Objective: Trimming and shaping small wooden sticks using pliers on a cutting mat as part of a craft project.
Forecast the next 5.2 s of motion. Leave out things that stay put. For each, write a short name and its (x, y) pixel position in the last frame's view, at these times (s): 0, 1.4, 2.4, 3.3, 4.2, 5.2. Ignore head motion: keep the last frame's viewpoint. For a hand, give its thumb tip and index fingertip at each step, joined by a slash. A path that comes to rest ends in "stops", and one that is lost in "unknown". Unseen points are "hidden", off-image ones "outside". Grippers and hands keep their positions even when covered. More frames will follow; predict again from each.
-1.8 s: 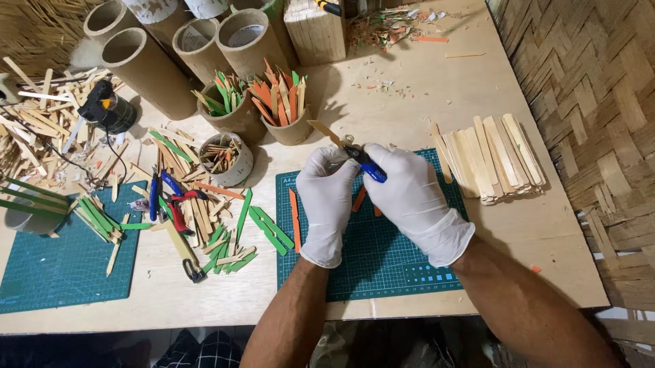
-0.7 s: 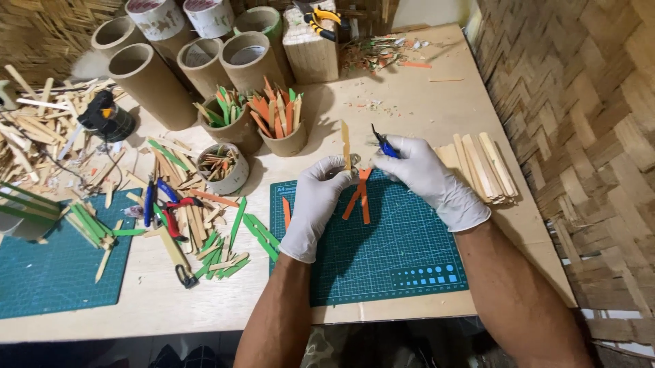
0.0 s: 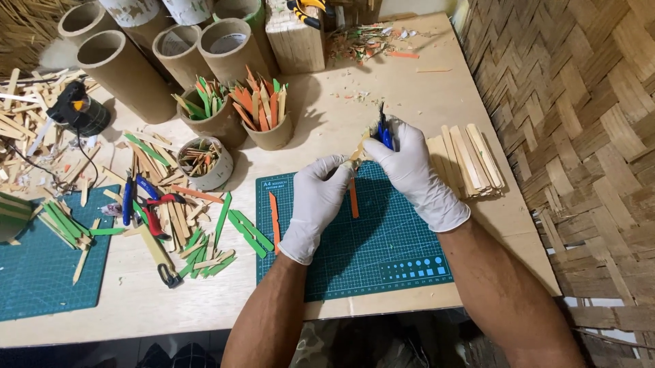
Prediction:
blue-handled cutting pliers: (384, 131) (398, 132) (401, 132) (355, 169) (357, 174) (358, 174)
notched green craft stick: (360, 149) (343, 146) (342, 114) (295, 134) (297, 135) (297, 139)
left hand: (352, 166)/(357, 166) (347, 157)/(344, 151) (359, 157)/(347, 141) (325, 144)/(329, 150) stops
right hand: (361, 141)/(366, 137) (374, 131)/(381, 132) (372, 129)/(377, 126) (348, 181)/(347, 183) (344, 185)/(342, 168) (351, 182)/(348, 180)

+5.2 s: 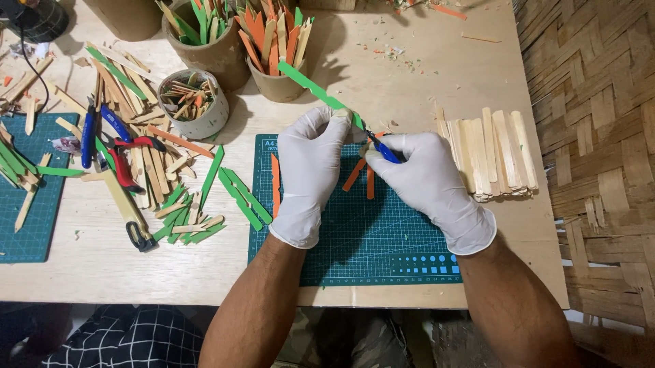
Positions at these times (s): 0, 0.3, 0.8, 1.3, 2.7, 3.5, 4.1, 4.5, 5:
blue-handled cutting pliers: (384, 149) (382, 150) (381, 149) (380, 149) (378, 151) (418, 115) (438, 103) (376, 142) (375, 144)
notched green craft stick: (321, 95) (319, 97) (321, 93) (327, 94) (321, 96) (331, 95) (356, 99) (312, 86) (314, 88)
left hand: (352, 113)/(358, 121) (352, 113)/(360, 122) (350, 113)/(358, 121) (359, 117)/(366, 122) (351, 117)/(362, 120) (357, 113)/(365, 119) (378, 130)/(379, 133) (343, 103)/(343, 113) (347, 103)/(349, 111)
right hand: (374, 158)/(370, 155) (374, 156)/(372, 159) (372, 154)/(374, 170) (372, 160)/(366, 142) (369, 155)/(369, 165) (384, 118)/(394, 122) (401, 110)/(410, 120) (350, 154)/(353, 143) (356, 157)/(357, 139)

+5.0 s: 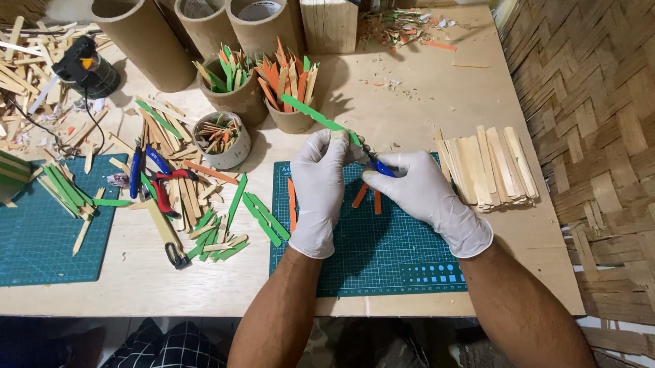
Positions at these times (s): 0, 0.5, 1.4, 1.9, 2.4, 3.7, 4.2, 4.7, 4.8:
blue-handled cutting pliers: (378, 164) (377, 167) (378, 166) (378, 167) (391, 151) (422, 147) (458, 119) (449, 102) (448, 106)
notched green craft stick: (321, 120) (322, 120) (320, 121) (318, 121) (307, 120) (396, 163) (432, 126) (423, 103) (420, 110)
left hand: (350, 130)/(352, 137) (349, 133)/(352, 138) (347, 135)/(351, 138) (346, 135)/(349, 137) (335, 131)/(339, 133) (376, 153)/(386, 148) (303, 348)/(368, 313) unknown
right hand: (361, 176)/(361, 161) (363, 176)/(361, 167) (369, 176)/(365, 173) (372, 174)/(368, 178) (370, 159)/(371, 157) (398, 154)/(400, 151) (425, 125)/(436, 119) (425, 110)/(436, 102) (421, 118)/(432, 108)

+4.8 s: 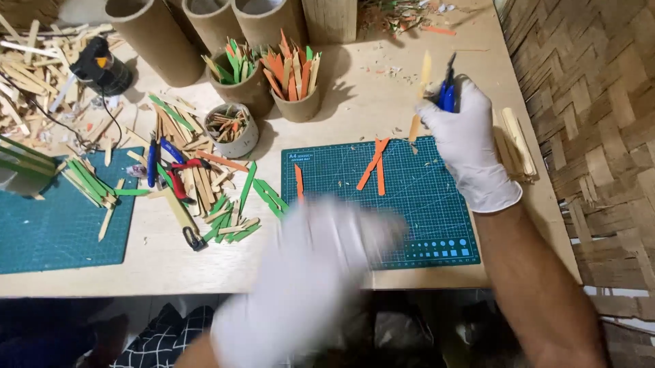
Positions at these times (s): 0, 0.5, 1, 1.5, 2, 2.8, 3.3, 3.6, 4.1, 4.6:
blue-handled cutting pliers: (447, 92) (428, 123) (420, 126) (409, 134) (410, 133) (405, 135) (412, 131) (427, 125) (433, 124) (436, 126)
notched green craft stick: (421, 97) (405, 124) (401, 131) (390, 139) (387, 135) (381, 140) (386, 138) (389, 142) (401, 148) (408, 159)
notched orange craft stick: (372, 165) (377, 159) (376, 136) (378, 135) (377, 137) (379, 136) (385, 134) (389, 138) (401, 145) (386, 134)
left hand: (349, 223)/(359, 215) (373, 178)/(365, 170) (377, 152)/(376, 147) (382, 149)/(382, 138) (386, 152)/(379, 139) (388, 150)/(385, 134) (395, 157)/(389, 137) (397, 160)/(392, 142) (403, 171)/(402, 153) (410, 180)/(410, 163)
right hand: (421, 105)/(432, 94) (402, 130)/(411, 124) (393, 133)/(403, 129) (384, 144)/(394, 134) (378, 140)/(391, 129) (378, 145)/(388, 137) (380, 145)/(390, 131) (398, 127)/(402, 120) (405, 125)/(405, 124) (407, 133)/(409, 130)

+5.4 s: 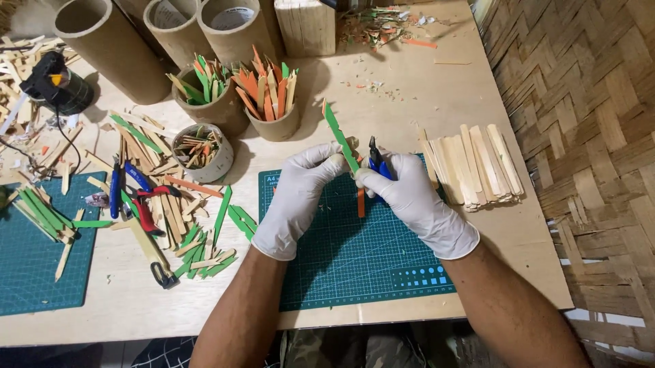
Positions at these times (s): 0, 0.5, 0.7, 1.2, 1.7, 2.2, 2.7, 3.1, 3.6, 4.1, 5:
blue-handled cutting pliers: (377, 166) (374, 168) (376, 167) (396, 150) (361, 183) (374, 180) (385, 155) (378, 161) (381, 159) (379, 159) (384, 156)
notched green craft stick: (342, 142) (339, 148) (339, 144) (308, 135) (269, 123) (317, 150) (353, 163) (355, 162) (355, 163) (354, 164) (346, 192)
notched orange craft stick: (340, 139) (336, 143) (336, 140) (328, 142) (320, 144) (314, 146) (347, 158) (348, 158) (351, 158) (350, 159) (344, 183)
notched orange craft stick: (360, 195) (360, 195) (360, 195) (360, 195) (360, 195) (359, 187) (365, 155) (358, 161) (359, 159) (358, 160) (370, 156)
left hand: (359, 157)/(356, 149) (354, 156)/(358, 162) (350, 152)/(358, 149) (323, 131)/(327, 125) (287, 126)/(277, 115) (328, 156)/(323, 144) (366, 170)/(360, 157) (360, 166)/(356, 153) (359, 164)/(359, 151) (356, 166)/(357, 154) (348, 191)/(349, 193)
right hand: (355, 175)/(358, 179) (348, 177)/(357, 186) (349, 174)/(357, 183) (369, 158)/(378, 166) (357, 201)/(361, 181) (374, 195)/(373, 173) (354, 166)/(366, 160) (352, 169)/(356, 162) (354, 169)/(360, 160) (353, 167)/(358, 163) (365, 169)/(370, 166)

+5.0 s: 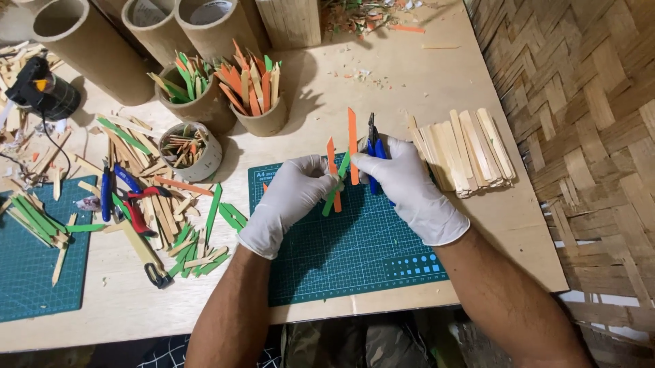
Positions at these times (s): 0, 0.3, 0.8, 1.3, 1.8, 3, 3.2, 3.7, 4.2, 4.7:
blue-handled cutting pliers: (374, 146) (379, 140) (381, 140) (376, 145) (372, 148) (375, 148) (375, 149) (367, 156) (379, 141) (367, 158)
notched green craft stick: (337, 184) (345, 183) (349, 182) (345, 188) (312, 226) stops
notched orange craft stick: (334, 175) (341, 173) (335, 165) (308, 146) (288, 131) (337, 152) (340, 153) (340, 154) (315, 140) (317, 139)
notched orange craft stick: (353, 146) (357, 139) (358, 139) (353, 144) (348, 149) (347, 150) (347, 150) (342, 154) (315, 141) (317, 140)
left hand: (338, 183)/(339, 185) (343, 177)/(350, 179) (336, 172)/(349, 164) (318, 144)/(320, 146) (293, 122)/(295, 120) (341, 155)/(347, 148) (349, 158)/(350, 146) (359, 160)/(356, 143) (324, 128)/(327, 135) (324, 131)/(324, 134)

